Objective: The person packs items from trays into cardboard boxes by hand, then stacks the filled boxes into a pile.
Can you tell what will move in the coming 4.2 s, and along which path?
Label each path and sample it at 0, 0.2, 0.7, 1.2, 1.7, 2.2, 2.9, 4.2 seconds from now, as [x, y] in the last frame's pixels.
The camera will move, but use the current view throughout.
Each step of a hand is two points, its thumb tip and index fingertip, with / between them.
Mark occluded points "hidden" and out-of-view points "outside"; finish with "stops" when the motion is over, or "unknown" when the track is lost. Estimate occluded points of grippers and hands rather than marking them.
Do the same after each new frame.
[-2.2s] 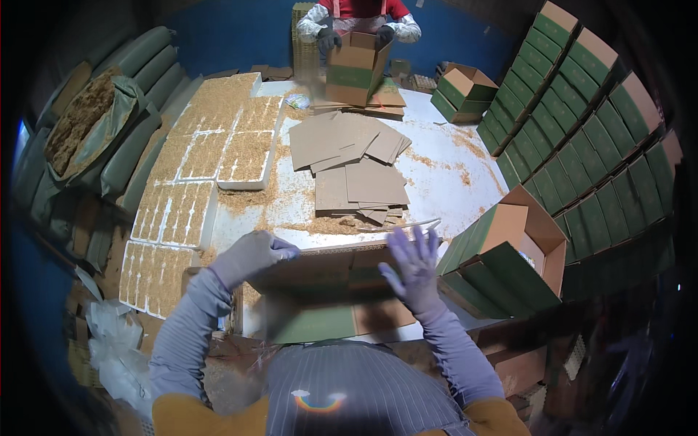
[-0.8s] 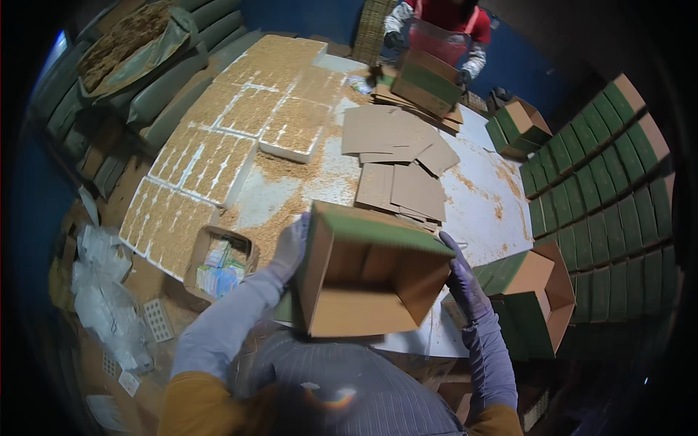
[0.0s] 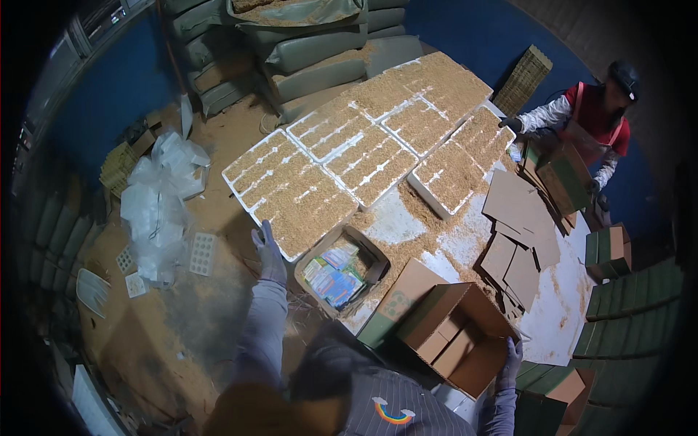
green and brown cardboard box: [458, 338] [455, 334] [447, 328] [401, 362] [428, 345] [436, 344] [436, 344] [446, 326]
white foam tray filled with husks: [302, 208] [301, 206] [419, 228] [494, 344] [476, 341] [465, 341] [465, 341] hidden
brown cardboard sheet: [522, 277] [522, 277] [522, 277] [522, 277] [522, 277] [530, 273] [477, 321] [455, 331]
left hand: [266, 221]/[255, 224] [270, 214]/[253, 215] [343, 207]/[353, 203] [466, 313]/[456, 282] [433, 322]/[438, 293] [313, 287]/[322, 263] [322, 251]/[331, 237] [415, 302]/[408, 283]
right hand: [510, 338]/[511, 328] [508, 335]/[514, 324] [510, 333]/[510, 325] [509, 331]/[503, 326] [499, 270]/[521, 268] [525, 296]/[530, 291] [467, 375]/[468, 362] [459, 339]/[472, 336]

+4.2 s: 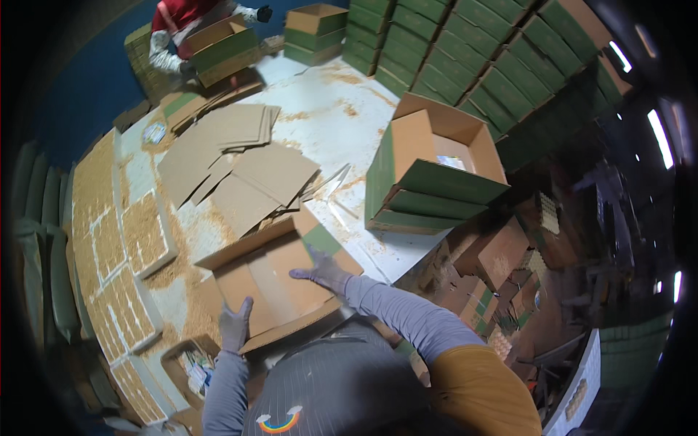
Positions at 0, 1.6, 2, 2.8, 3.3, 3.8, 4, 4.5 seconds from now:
green and brown cardboard box: [273, 283] [444, 128] stops
green and brown cardboard box: [330, 245] [330, 245] [263, 298] [376, 310] [318, 263] [299, 260] [321, 282] [247, 291]
brown cardboard sheet: [269, 286] [458, 128] [458, 128] [458, 128] [458, 128] [458, 128] [458, 128] hidden
left hand: [247, 305]/[233, 303] [249, 292]/[241, 274] [250, 346]/[235, 325] [222, 309]/[228, 289] [225, 300]/[226, 278] [232, 241]/[209, 213] [228, 293]/[224, 264] [217, 278]/[217, 274]
right hand: [291, 272]/[306, 242] [364, 260]/[362, 266] [323, 259]/[333, 247] [295, 283]/[289, 261] [253, 308]/[257, 292] [299, 292]/[298, 250] [308, 248]/[322, 227] [281, 229]/[280, 225]

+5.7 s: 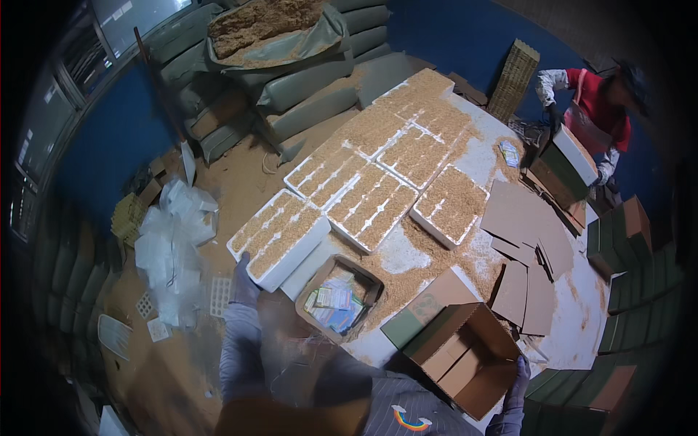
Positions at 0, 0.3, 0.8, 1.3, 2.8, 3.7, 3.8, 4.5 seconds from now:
green and brown cardboard box: [467, 358] [462, 352] [426, 385] [461, 354] [465, 345] outside outside [611, 414]
white foam tray filled with husks: [276, 235] [424, 252] [497, 354] [493, 353] hidden hidden hidden hidden
brown cardboard sheet: [539, 300] [539, 300] [539, 300] [531, 298] [460, 350] outside outside hidden
small colorful leaflet: hidden hidden hidden hidden [451, 338] hidden hidden [623, 392]
left hand: [244, 249]/[250, 244] [340, 237]/[359, 236] [455, 321]/[453, 302] [441, 330]/[437, 300] [433, 308]/[441, 290] [547, 353]/[556, 341] [560, 351]/[569, 341] [575, 360]/[583, 349]
right hand: [522, 355]/[517, 350] [520, 348]/[515, 342] [517, 339]/[508, 334] [530, 309]/[546, 306] [504, 378]/[511, 366] outside outside unknown

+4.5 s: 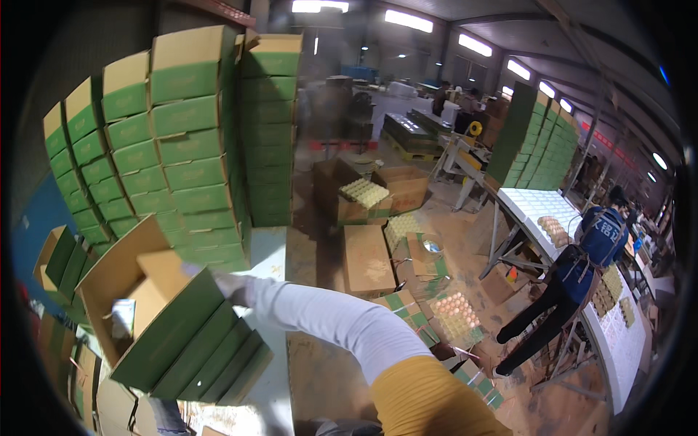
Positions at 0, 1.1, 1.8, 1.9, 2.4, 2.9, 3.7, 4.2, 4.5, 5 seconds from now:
green and brown cardboard box: [153, 305] [155, 281] stops
small colorful leaflet: [123, 318] [129, 301] stops
right hand: [189, 259]/[183, 269] [238, 416]/[225, 406] outside outside outside outside/[166, 426] [221, 432]/[222, 432] [225, 434]/[225, 432] outside outside

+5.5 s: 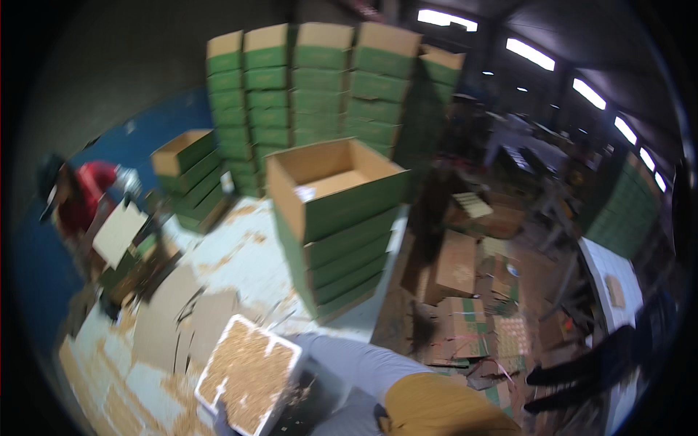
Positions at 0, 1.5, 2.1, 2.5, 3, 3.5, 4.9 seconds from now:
green and brown cardboard box: [297, 398] [260, 407] [261, 394] [275, 397] [308, 383] [470, 153] hidden
white foam tray filled with husks: [249, 374] [252, 421] hidden hidden hidden hidden hidden
brown cardboard sheet: hidden [262, 386] [256, 400] [275, 400] [315, 390] [477, 153] hidden
small colorful leaflet: hidden outside outside [279, 386] [327, 386] hidden hidden
left hand: [221, 399]/[218, 386] outside [262, 424]/[251, 420] [255, 414]/[246, 413] [258, 397]/[248, 388] [301, 205]/[292, 214] [385, 421]/[382, 423]
right hand: [256, 348]/[260, 358] [294, 406]/[284, 410] [298, 402]/[278, 397] [284, 372]/[282, 366] [344, 371]/[337, 362] [499, 178]/[481, 184] outside

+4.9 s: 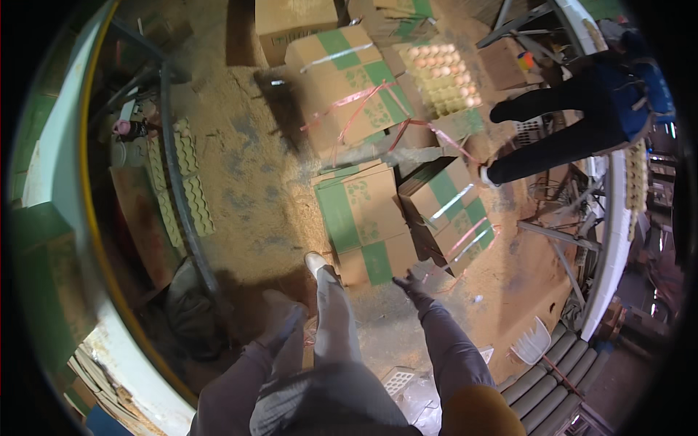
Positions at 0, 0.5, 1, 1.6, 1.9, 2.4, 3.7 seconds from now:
bundle of flattened cardboard boxes: [365, 223] [369, 225] [345, 236] outside [197, 432] outside outside
left hand: [300, 309]/[303, 305] [354, 265]/[337, 263] [318, 320]/[284, 299] outside outside outside outside
right hand: [397, 276]/[410, 267] [409, 250]/[417, 246] [408, 283]/[403, 277] [142, 406]/[128, 376] [151, 393]/[133, 381] [115, 399]/[114, 387] [141, 429]/outside

